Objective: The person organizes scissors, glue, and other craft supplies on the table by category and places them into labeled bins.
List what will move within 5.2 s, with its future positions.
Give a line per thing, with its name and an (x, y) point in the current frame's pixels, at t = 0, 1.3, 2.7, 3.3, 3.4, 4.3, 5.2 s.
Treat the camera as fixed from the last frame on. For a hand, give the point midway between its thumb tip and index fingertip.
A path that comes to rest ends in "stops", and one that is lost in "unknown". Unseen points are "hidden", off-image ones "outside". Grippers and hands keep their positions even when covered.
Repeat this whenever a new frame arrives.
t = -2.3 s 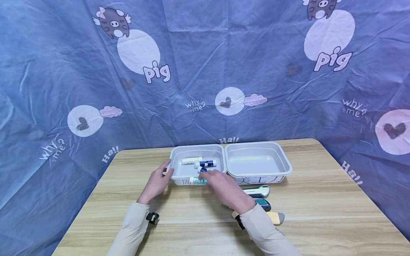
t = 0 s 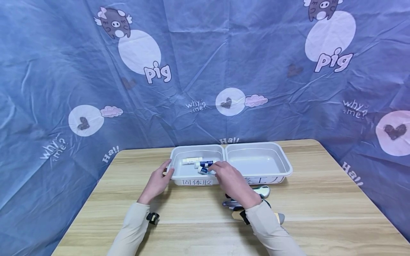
yellow utility knife: (277, 218) (277, 218) (257, 216) (257, 219) (257, 220) (257, 204) (254, 180)
right hand: (216, 175) (234, 185) (265, 221) (268, 226) (268, 227) (268, 210) (263, 185)

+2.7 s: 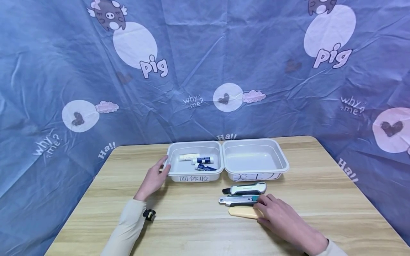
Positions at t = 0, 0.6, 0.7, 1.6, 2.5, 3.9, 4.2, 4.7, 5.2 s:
yellow utility knife: (254, 213) (254, 216) (254, 216) (254, 201) (251, 176) (251, 164) (251, 163) (251, 162) (250, 160)
right hand: (261, 217) (265, 222) (264, 222) (264, 206) (260, 181) (260, 168) (260, 167) (260, 166) (259, 164)

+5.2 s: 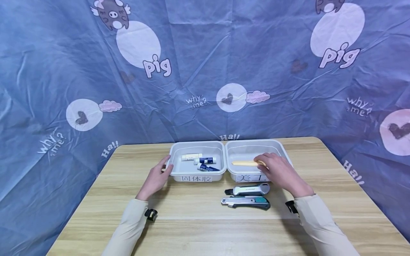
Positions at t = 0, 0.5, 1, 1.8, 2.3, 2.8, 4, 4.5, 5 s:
right hand: (262, 165) (262, 166) (262, 166) (261, 166) (261, 165) (262, 166) (261, 181) (256, 191) (253, 201)

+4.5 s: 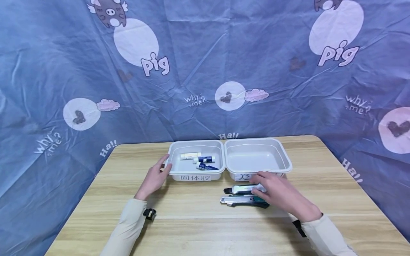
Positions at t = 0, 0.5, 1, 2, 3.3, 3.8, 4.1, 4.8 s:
silver, black and teal utility knife: (245, 201) (245, 201) (245, 200) (246, 204) (246, 203) (247, 201) (247, 198) (248, 192)
right hand: (256, 189) (252, 200) (251, 202) (253, 208) (253, 207) (252, 203) (253, 201) (254, 195)

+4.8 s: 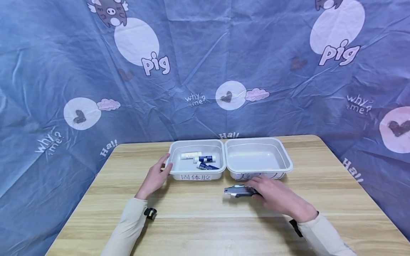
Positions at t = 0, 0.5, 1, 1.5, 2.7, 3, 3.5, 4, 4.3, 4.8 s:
silver, black and teal utility knife: (249, 191) (250, 186) (251, 180) (252, 174) (253, 163) (254, 160) (254, 160) (254, 163) (256, 166) (256, 166)
right hand: (254, 194) (255, 189) (257, 182) (259, 176) (260, 165) (261, 162) stops

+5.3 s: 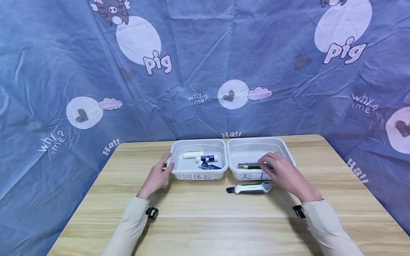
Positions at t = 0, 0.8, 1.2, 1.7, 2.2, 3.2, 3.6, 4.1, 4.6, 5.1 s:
white and gray utility knife: (249, 188) (249, 188) (249, 188) (249, 188) (249, 189) (249, 189) (249, 187) (249, 186) (251, 181) (254, 176)
right hand: (265, 166) (259, 180) (255, 190) (256, 194) (256, 193) (257, 193) (258, 192) (258, 190) (261, 185) (264, 179)

